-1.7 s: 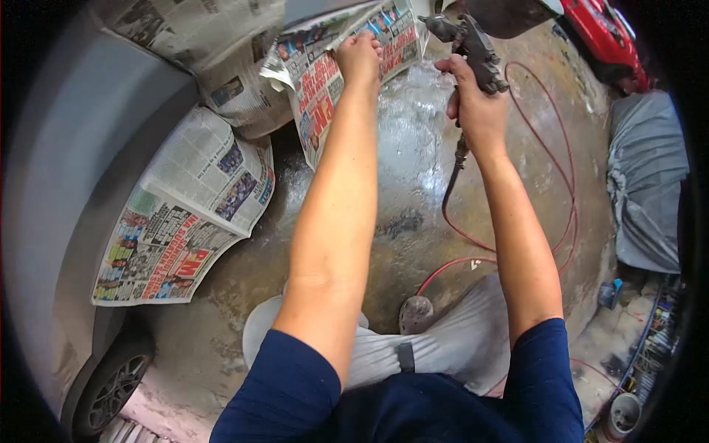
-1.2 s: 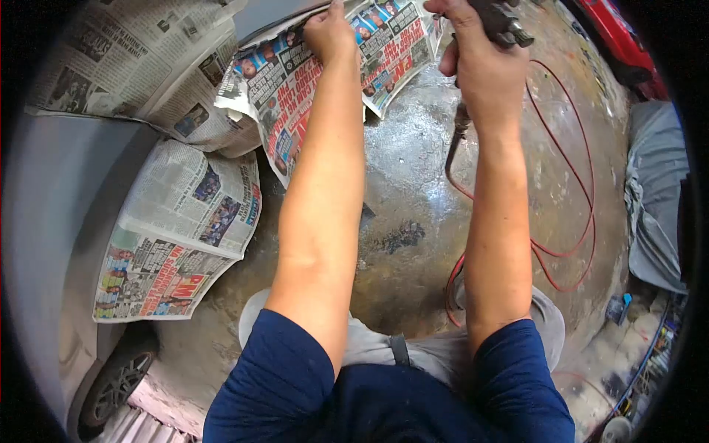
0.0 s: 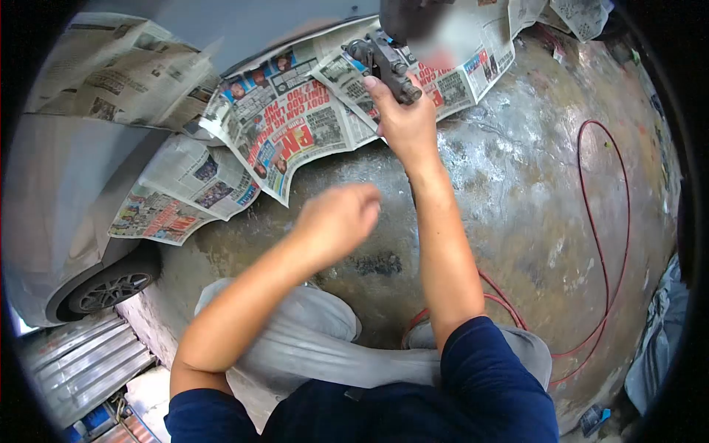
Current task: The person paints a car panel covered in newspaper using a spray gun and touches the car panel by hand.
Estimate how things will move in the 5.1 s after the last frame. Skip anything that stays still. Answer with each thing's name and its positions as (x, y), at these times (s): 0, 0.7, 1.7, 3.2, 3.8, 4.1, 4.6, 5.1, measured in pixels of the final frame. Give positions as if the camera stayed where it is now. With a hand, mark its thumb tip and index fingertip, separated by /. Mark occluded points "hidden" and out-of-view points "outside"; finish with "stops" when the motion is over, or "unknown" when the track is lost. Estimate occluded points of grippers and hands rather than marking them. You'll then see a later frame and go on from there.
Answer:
paint spray gun with cup: (390, 61) (382, 54) (369, 53) (319, 78) (385, 57) (403, 45) (370, 49) (322, 67)
red air hose: (607, 293) (599, 314) (599, 313) (594, 327) (597, 324) (597, 324) (595, 329) (589, 340)
left hand: (373, 206)/(371, 199) (362, 242)/(357, 230) (368, 246)/(362, 235) (371, 261)/(364, 249) (374, 261)/(367, 249) stops
right hand: (368, 81)/(374, 77) (360, 75)/(376, 70) (351, 76)/(371, 66) (302, 102)/(328, 87) (360, 77)/(379, 69) (375, 64)/(393, 61) (347, 73)/(366, 69) (303, 100)/(325, 95)

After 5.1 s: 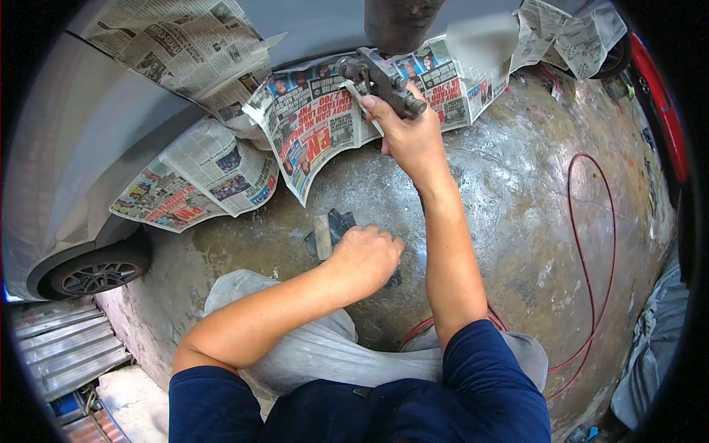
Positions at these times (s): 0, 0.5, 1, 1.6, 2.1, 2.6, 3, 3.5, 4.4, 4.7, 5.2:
paint spray gun with cup: (382, 78) (411, 74) (451, 72) (445, 78) (425, 82) (384, 89) (347, 98) (350, 94) (439, 77) (466, 77) (678, 199)
red air hose: (592, 305) (593, 304) (593, 304) (593, 304) (591, 304) (591, 306) (590, 306) (591, 308) (603, 310) (630, 316) hidden
right hand: (366, 100)/(377, 101) (389, 91)/(402, 84) (431, 82)/(438, 84) (428, 89)/(437, 88) (410, 95)/(428, 91) (373, 104)/(391, 94) (338, 119)/(356, 102) (335, 117)/(357, 103) (419, 87)/(429, 85) (444, 90)/(452, 81) unknown

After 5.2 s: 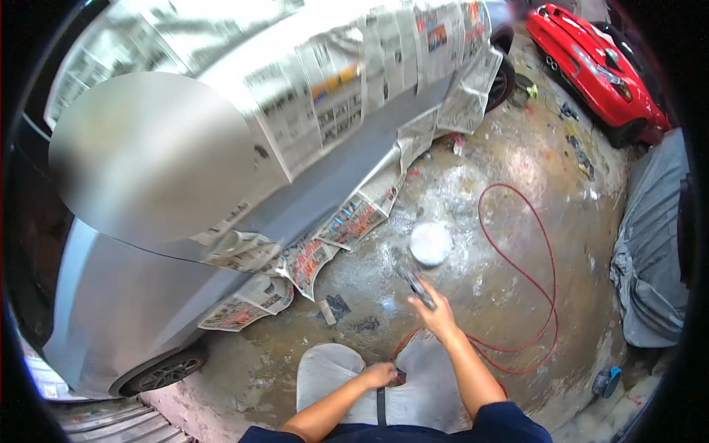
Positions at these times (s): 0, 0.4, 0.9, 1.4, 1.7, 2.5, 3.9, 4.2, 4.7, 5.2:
paint spray gun with cup: (417, 281) (530, 357) (492, 263) (194, 55) (186, 66) (200, 50) outside outside outside outside
red air hose: (553, 303) (626, 349) hidden outside outside outside outside (556, 8) (558, 19) (556, 27)
left hand: (395, 372)/(392, 370) (366, 393)/(355, 382) (397, 374)/(391, 359) (283, 256)/(292, 235) (258, 222)/(273, 204) (264, 213)/(278, 196) (353, 115)/(362, 120) (450, 15)/(458, 26) (460, 6)/(465, 12) (466, 7)/(470, 12)
right hand: (410, 299)/(416, 280) (518, 383)/(520, 361) (488, 317)/(482, 302) (164, 81)/(213, 74) (160, 88)/(202, 77) (176, 72)/(216, 58) outside outside outside outside

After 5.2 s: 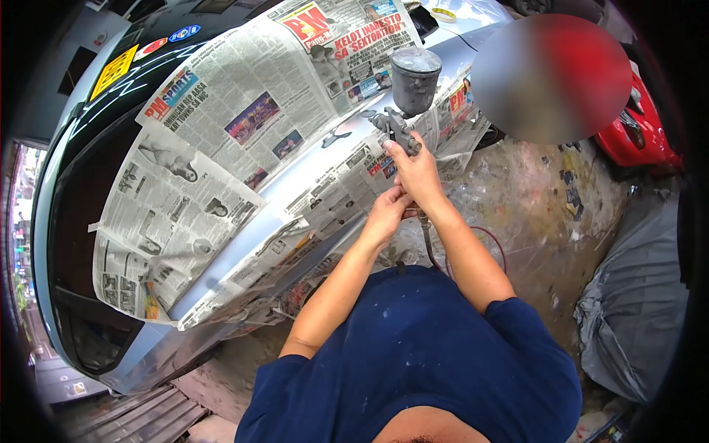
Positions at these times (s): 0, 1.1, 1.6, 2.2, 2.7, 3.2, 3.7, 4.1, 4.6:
paint spray gun with cup: (399, 128) (373, 151) (377, 154) (408, 134) (413, 125) (400, 129) (408, 118) (393, 127) (375, 145)
red air hose: (500, 246) (492, 248) (488, 243) (443, 257) (443, 253) (443, 252) (442, 251) (441, 253) (435, 256)
left hand: (411, 192)/(418, 190) (401, 209)/(407, 206) (398, 243)/(401, 236) (343, 281)/(342, 280) (337, 298)/(338, 300) (340, 299)/(341, 300) stops
right hand: (387, 144)/(399, 137) (363, 169)/(374, 155) (369, 170)/(381, 161) (397, 149)/(408, 144) (403, 138)/(415, 132) (390, 144)/(400, 142) (395, 132)/(405, 130) (383, 145)/(396, 137) (366, 164)/(378, 152)

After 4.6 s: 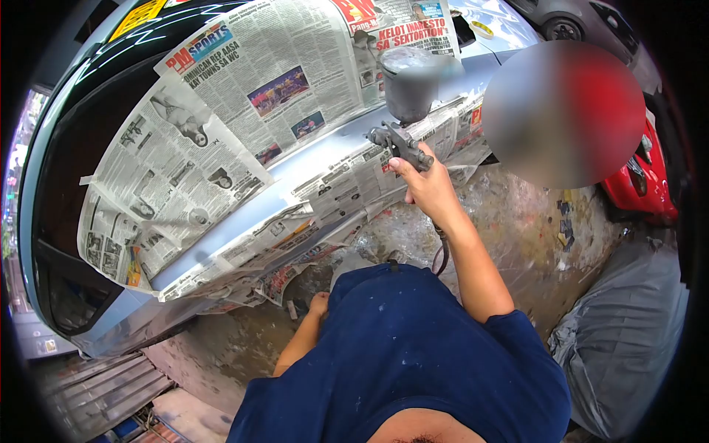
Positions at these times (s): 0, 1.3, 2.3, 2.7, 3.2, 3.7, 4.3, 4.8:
paint spray gun with cup: (402, 143) (402, 152) (429, 143) (432, 135) (428, 131) (422, 175) (438, 319) (469, 317)
red air hose: (443, 264) (444, 271) (450, 269) (454, 267) (453, 265) (448, 294) (479, 343) (491, 339)
left hand: (330, 292)/(330, 295) (330, 290)/(330, 294) (331, 292)/(331, 296) (330, 290)/(330, 294) (331, 295)/(331, 298) (328, 310)/(332, 314) (340, 362)/(343, 367) (355, 357)/(354, 358)
right hand: (391, 160)/(402, 150) (392, 169)/(408, 158) (416, 155)/(429, 150) (421, 149)/(434, 143) (418, 146)/(434, 136) (410, 200)/(414, 180) (427, 337)/(435, 311) (458, 333)/(466, 313)

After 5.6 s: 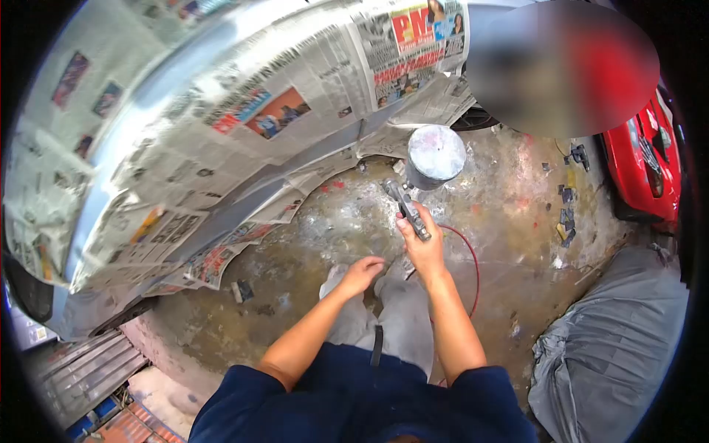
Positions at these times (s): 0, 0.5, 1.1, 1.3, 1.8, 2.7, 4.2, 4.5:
paint spray gun with cup: (409, 208) (407, 168) (417, 167) (413, 169) (405, 170) stops
red air hose: (476, 264) (437, 238) (439, 257) stops
left hand: (378, 267)/(380, 263) (408, 205)/(413, 205) (392, 212)/(392, 207) stops
right hand: (398, 222)/(408, 207) (398, 177)/(406, 171) (407, 175)/(414, 167) (402, 177)/(413, 166) (397, 180)/(409, 170) (392, 182)/(404, 173) stops

